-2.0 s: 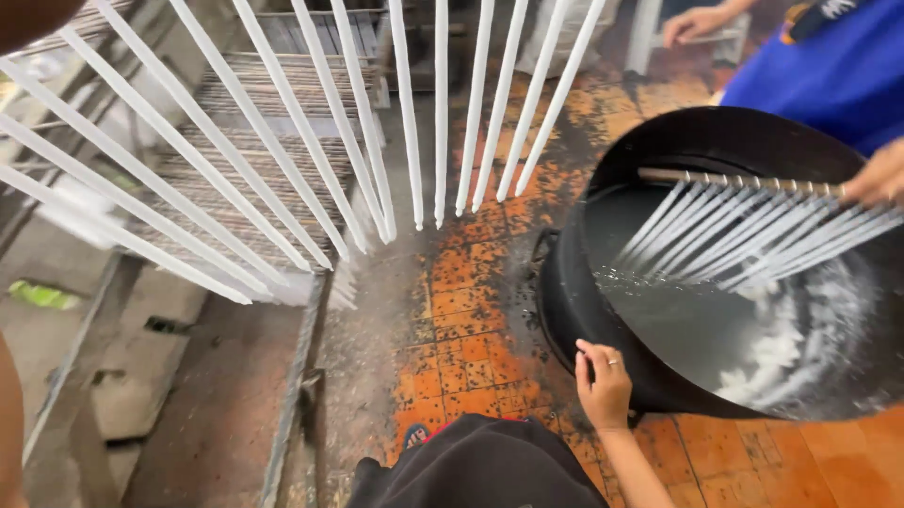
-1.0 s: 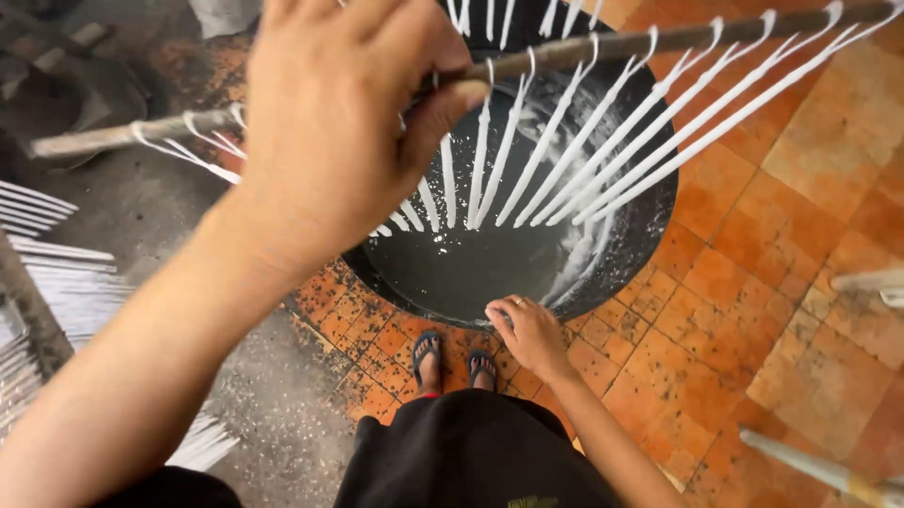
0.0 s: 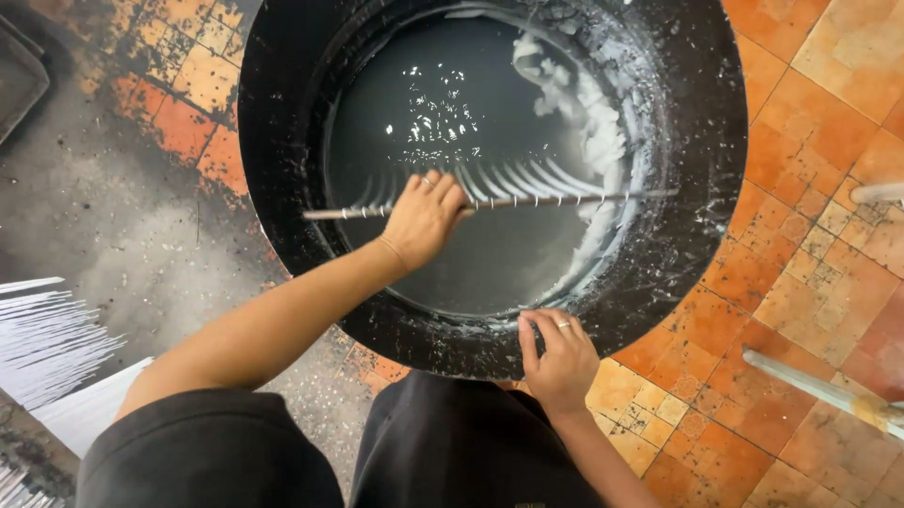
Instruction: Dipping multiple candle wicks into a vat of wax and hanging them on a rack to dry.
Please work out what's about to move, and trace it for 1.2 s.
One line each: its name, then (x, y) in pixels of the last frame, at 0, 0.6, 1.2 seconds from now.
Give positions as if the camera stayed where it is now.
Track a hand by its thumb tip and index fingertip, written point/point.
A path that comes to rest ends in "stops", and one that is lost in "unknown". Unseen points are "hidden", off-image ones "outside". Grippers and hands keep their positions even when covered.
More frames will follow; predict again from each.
wooden rod of white candles: (487, 199) (477, 222) (503, 220)

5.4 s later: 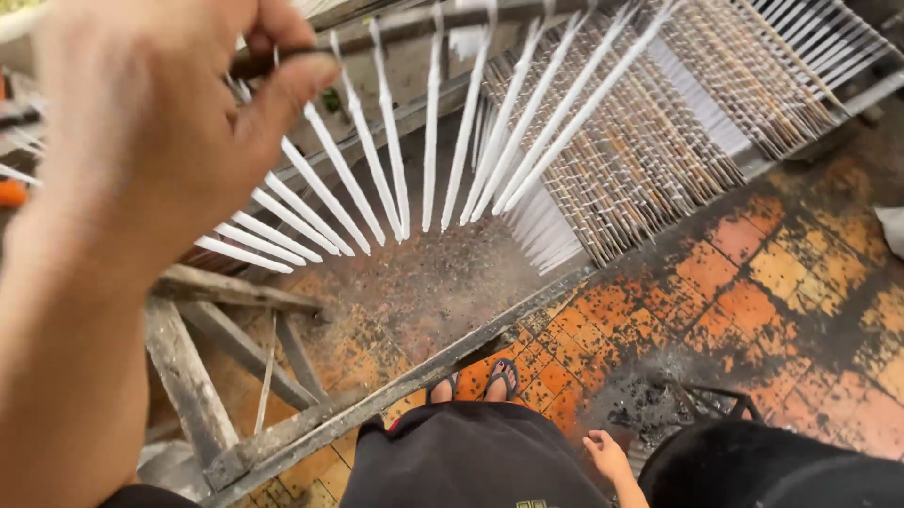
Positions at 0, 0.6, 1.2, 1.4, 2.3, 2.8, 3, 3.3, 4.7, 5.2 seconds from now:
wooden rod of white candles: (381, 127) (315, 235) (268, 287) (254, 305) (227, 332) (231, 337) (238, 339) (242, 339) (219, 346) (226, 338)
left hand: (328, 77)/(281, 78) (283, 241)/(269, 246) (237, 312)/(236, 319) (227, 335)/(227, 341) (202, 371)/(205, 374) (203, 371)/(209, 376) (211, 368)/(212, 373) (217, 368)/(214, 370) (179, 371)/(168, 364) (174, 393)/(165, 385)
right hand: (586, 438)/(589, 438) (592, 397)/(596, 397) (540, 362)/(547, 364) (534, 364)/(540, 365) (522, 366)/(530, 367) (458, 396)/(463, 394) (370, 415)/(368, 413) (272, 488)/(241, 481) (238, 343)/(215, 353) (287, 341)/(269, 346)

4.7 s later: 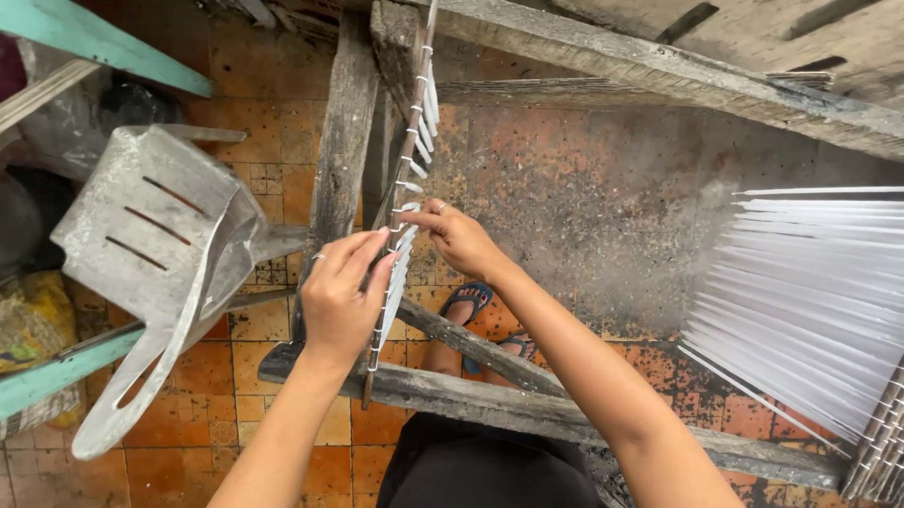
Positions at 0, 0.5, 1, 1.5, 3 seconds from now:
left hand: (392, 253)/(388, 235) (361, 267)/(360, 250) (353, 271)/(352, 257) (637, 354)/(644, 348) outside
right hand: (436, 228)/(405, 217) (439, 218)/(417, 206) (448, 223)/(429, 213) (670, 266)/(660, 255) outside

